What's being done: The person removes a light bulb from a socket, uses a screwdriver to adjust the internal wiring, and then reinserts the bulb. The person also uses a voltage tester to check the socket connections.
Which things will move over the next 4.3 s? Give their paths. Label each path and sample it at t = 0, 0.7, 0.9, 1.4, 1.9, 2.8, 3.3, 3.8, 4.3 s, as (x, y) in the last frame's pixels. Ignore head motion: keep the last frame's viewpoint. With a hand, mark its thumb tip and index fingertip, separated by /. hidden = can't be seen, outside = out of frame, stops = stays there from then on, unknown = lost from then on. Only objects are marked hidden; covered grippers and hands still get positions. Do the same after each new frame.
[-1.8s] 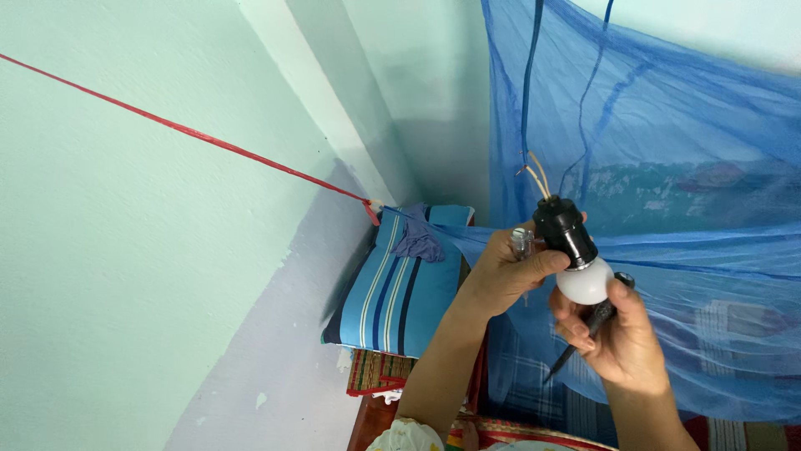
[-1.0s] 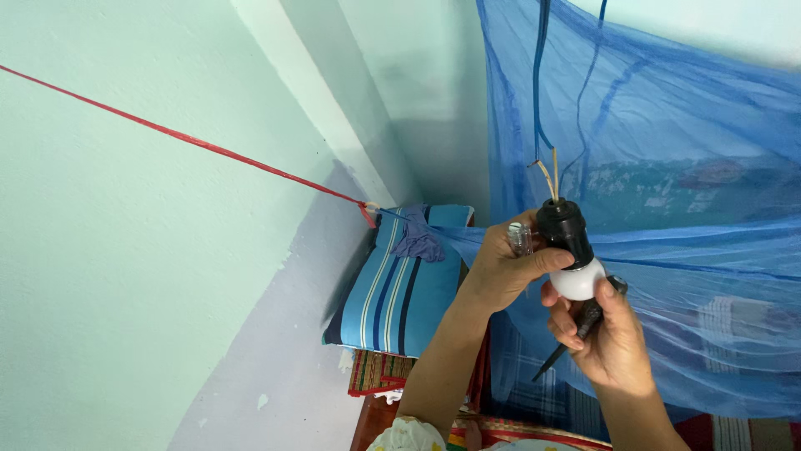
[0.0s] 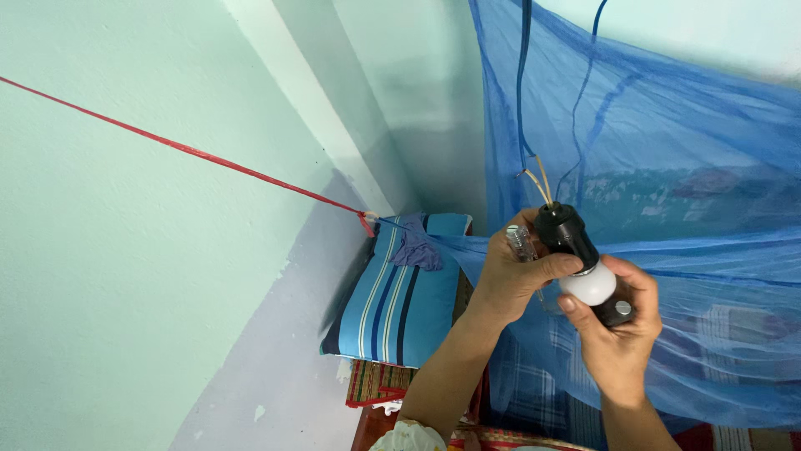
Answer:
black lamp socket with wires: (566, 237) (578, 251) (573, 244) (576, 250) (582, 251) (576, 235) (581, 230) (567, 229) (563, 224)
white light bulb: (588, 286) (600, 295) (595, 293) (594, 295) (596, 293) (594, 273) (568, 266) (544, 259) (541, 253)
clear voltage tester: (523, 247) (538, 266) (539, 260) (530, 257) (534, 258) (530, 250) (556, 266) (645, 256) (641, 269)
black screwdriver: (613, 309) (603, 333) (597, 329) (602, 331) (602, 329) (637, 307) (588, 302) (717, 303) (723, 310)
left hand: (573, 260)/(562, 225) (575, 291)/(584, 231) (587, 284)/(581, 243) (574, 281)/(579, 249) (581, 281)/(583, 251) (581, 266)/(576, 231) (581, 254)/(560, 207) (583, 252)/(551, 206) (580, 247)/(546, 205)
right hand: (566, 295)/(605, 263) (639, 281)/(575, 285) (630, 297)/(577, 277) (638, 283)/(581, 273) (635, 287)/(578, 281) (622, 295)/(612, 264) (541, 279)/(570, 249) (666, 265)/(701, 261) (680, 276)/(710, 272)

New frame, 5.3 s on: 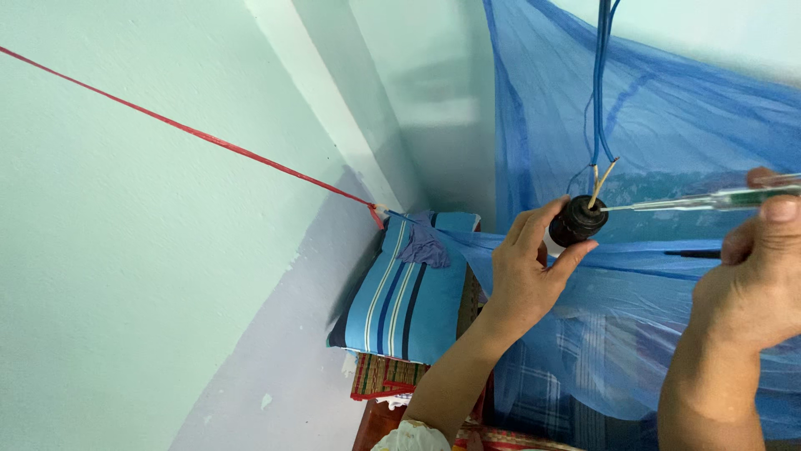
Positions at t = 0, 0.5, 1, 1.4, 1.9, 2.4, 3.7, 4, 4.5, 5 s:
black lamp socket with wires: (578, 220) (576, 223) (579, 222) (582, 230) (583, 230) (580, 230) (572, 247) (578, 237) (567, 237) (570, 244)
white light bulb: (554, 244) (552, 246) (554, 244) (557, 252) (586, 270) (586, 270) (563, 281) (578, 269) (564, 271) (567, 281)
clear voltage tester: (723, 200) (709, 193) (715, 205) (707, 202) (707, 212) (730, 236) (637, 191) (632, 193) (638, 184) (637, 216)
black screwdriver: (708, 254) (696, 250) (704, 257) (701, 255) (698, 260) (753, 252) (671, 199) (664, 201) (671, 198) (636, 218)
left hand: (595, 246)/(566, 200) (592, 247)/(563, 201) (596, 247)/(566, 200) (602, 258)/(575, 210) (596, 259)/(579, 216) (591, 260)/(577, 220) (587, 208)/(579, 191) (590, 195)/(586, 187) (582, 182)/(580, 177) (585, 183)/(589, 176)
right hand: (775, 196)/(747, 193) (733, 186)/(721, 193) (764, 207)/(735, 205) (740, 198)/(728, 202) (754, 213)/(736, 214) (780, 215)/(741, 222) (606, 184)/(613, 187) (601, 185)/(610, 183) (607, 177)/(613, 166) (605, 168)/(614, 174)

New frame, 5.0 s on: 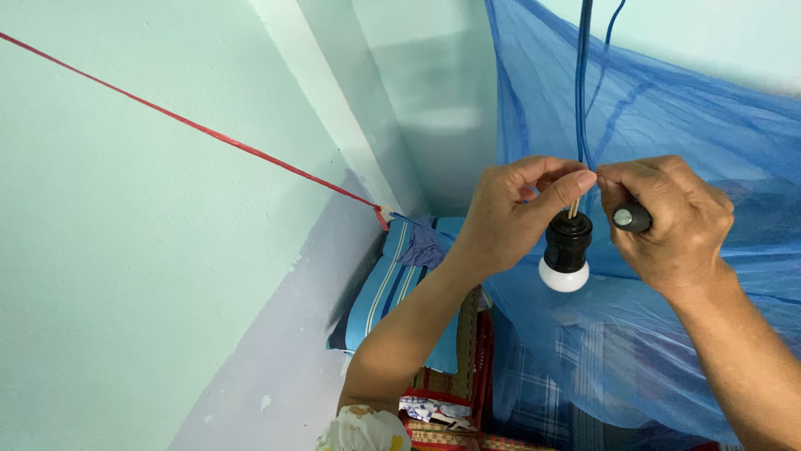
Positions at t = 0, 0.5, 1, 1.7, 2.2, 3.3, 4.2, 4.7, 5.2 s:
black lamp socket with wires: (568, 242) (570, 216) (565, 238) (570, 241) (565, 222) (571, 238) (564, 237) (564, 235) (591, 224)
white light bulb: (564, 277) (564, 241) (565, 272) (570, 276) (558, 249) (570, 272) (563, 271) (559, 268) (579, 256)
clear voltage tester: (633, 217) (631, 247) hidden hidden (632, 257) (643, 252) hidden hidden hidden
black screwdriver: (632, 218) (661, 186) (631, 223) (635, 228) (665, 184) (683, 192) (656, 224) (671, 194) (671, 207)
left hand: (584, 182)/(588, 177) (589, 175)/(581, 175) (581, 176)/(581, 175) (582, 174)/(584, 173) (589, 173)/(580, 176) (590, 179)/(587, 181) (578, 176)/(580, 174) (584, 171)/(585, 173) (577, 164)/(581, 156)
right hand: (604, 170)/(612, 175) (598, 178)/(604, 181) (592, 175)/(611, 175) (592, 180)/(610, 177) (602, 178)/(604, 187) (609, 178)/(616, 183) (595, 184)/(616, 174) (597, 184)/(613, 178) (604, 185)/(618, 191)

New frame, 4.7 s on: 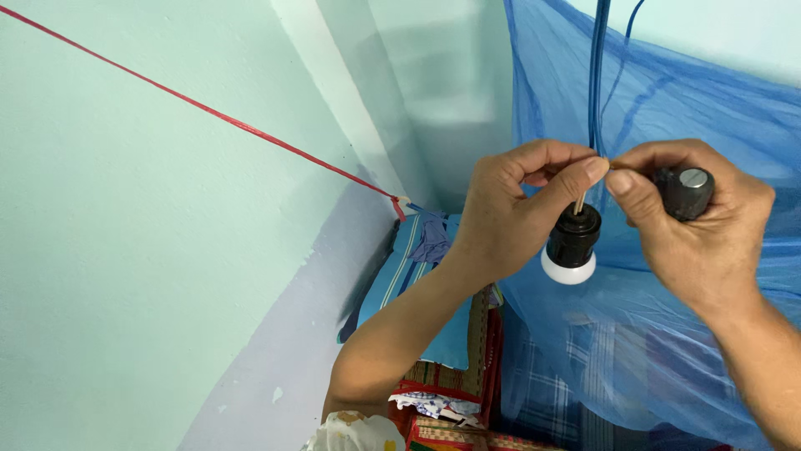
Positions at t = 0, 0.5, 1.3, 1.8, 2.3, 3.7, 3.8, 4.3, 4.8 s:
black lamp socket with wires: (573, 236) (602, 225) (600, 260) (590, 261) (589, 261) (582, 263) stops
white light bulb: (568, 269) (589, 257) (582, 301) (575, 305) (575, 307) (567, 314) stops
clear voltage tester: hidden hidden (645, 271) (636, 269) (637, 270) (626, 276) (631, 274) stops
black screwdriver: (686, 194) (686, 208) (683, 212) (668, 206) (667, 205) (660, 200) (659, 200) (651, 207) (653, 208)
left hand: (595, 170)/(596, 172) (587, 163)/(592, 155) (594, 186)/(597, 185) (579, 184)/(580, 180) (576, 180)/(582, 184) (567, 185)/(579, 160) (567, 191)/(576, 168) (570, 188)/(571, 183) (567, 200)/(575, 183)
right hand: (609, 183)/(625, 177) (615, 185)/(630, 191) (617, 200)/(613, 196) (604, 195)/(606, 199) (603, 198)/(603, 201) (597, 196)/(595, 199) (596, 197)/(596, 200) (589, 204)/(590, 208) (592, 206)/(591, 210)

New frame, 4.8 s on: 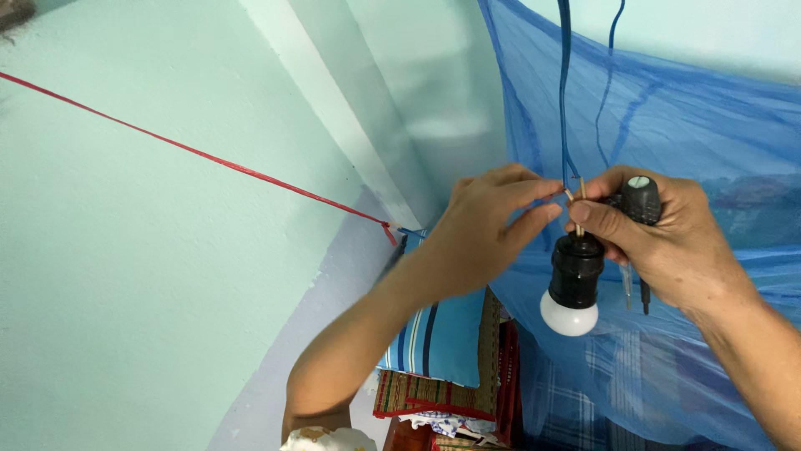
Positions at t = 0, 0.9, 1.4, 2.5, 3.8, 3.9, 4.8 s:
white light bulb: (568, 316) (573, 317) (571, 324) (575, 322) (578, 330) stops
left hand: (548, 206)/(556, 188) (550, 207)/(556, 194) (541, 204)/(553, 180) (553, 208)/(547, 199) (558, 206)/(558, 206) (556, 209)/(557, 200) (553, 208)/(554, 192)

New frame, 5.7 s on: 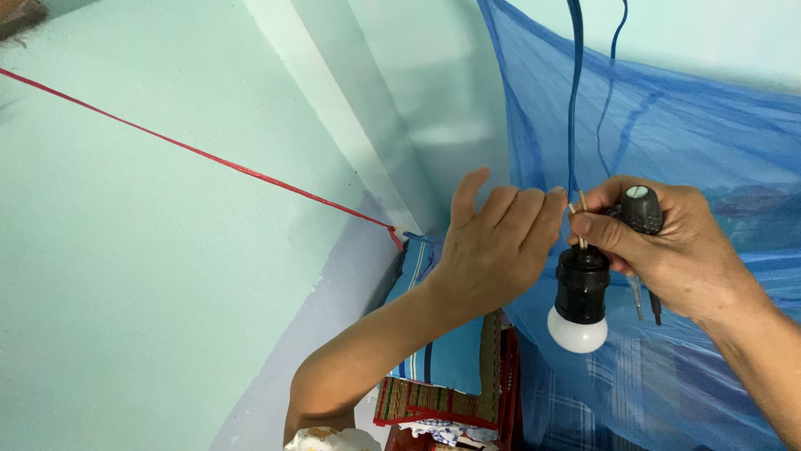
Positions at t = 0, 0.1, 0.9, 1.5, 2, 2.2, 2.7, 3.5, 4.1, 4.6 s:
black lamp socket with wires: (582, 283) (583, 284) (586, 285) (590, 288) (594, 287) (595, 288) (597, 290) (595, 276) (537, 296) (521, 277)
white light bulb: (577, 332) (578, 333) (582, 335) (585, 338) (588, 335) (589, 338) (592, 340) (588, 317) (523, 332) (497, 313)
clear voltage tester: (635, 289) (637, 290) (639, 292) (643, 295) (649, 294) (650, 294) (652, 297) (659, 292) (665, 288) hidden
black screwdriver: (641, 214) (642, 215) (649, 215) (651, 222) (655, 218) (656, 219) (659, 220) (657, 224) (663, 212) (650, 202)
left hand: (551, 213)/(557, 193) (554, 219)/(558, 195) (552, 217)/(560, 194) (562, 217)/(569, 213) (560, 224)/(566, 202) (564, 225)/(570, 212) (563, 227)/(569, 201) (569, 246)/(566, 203) (557, 243)/(571, 262) (555, 246)/(567, 261)
right hand: (580, 224)/(582, 229) (581, 228)/(583, 231) (586, 222)/(586, 230) (589, 228)/(590, 233) (591, 227)/(593, 232) (592, 229)/(594, 232) (594, 229)/(596, 237) (594, 227)/(600, 224) (606, 221)/(591, 209) (592, 232)/(593, 225)

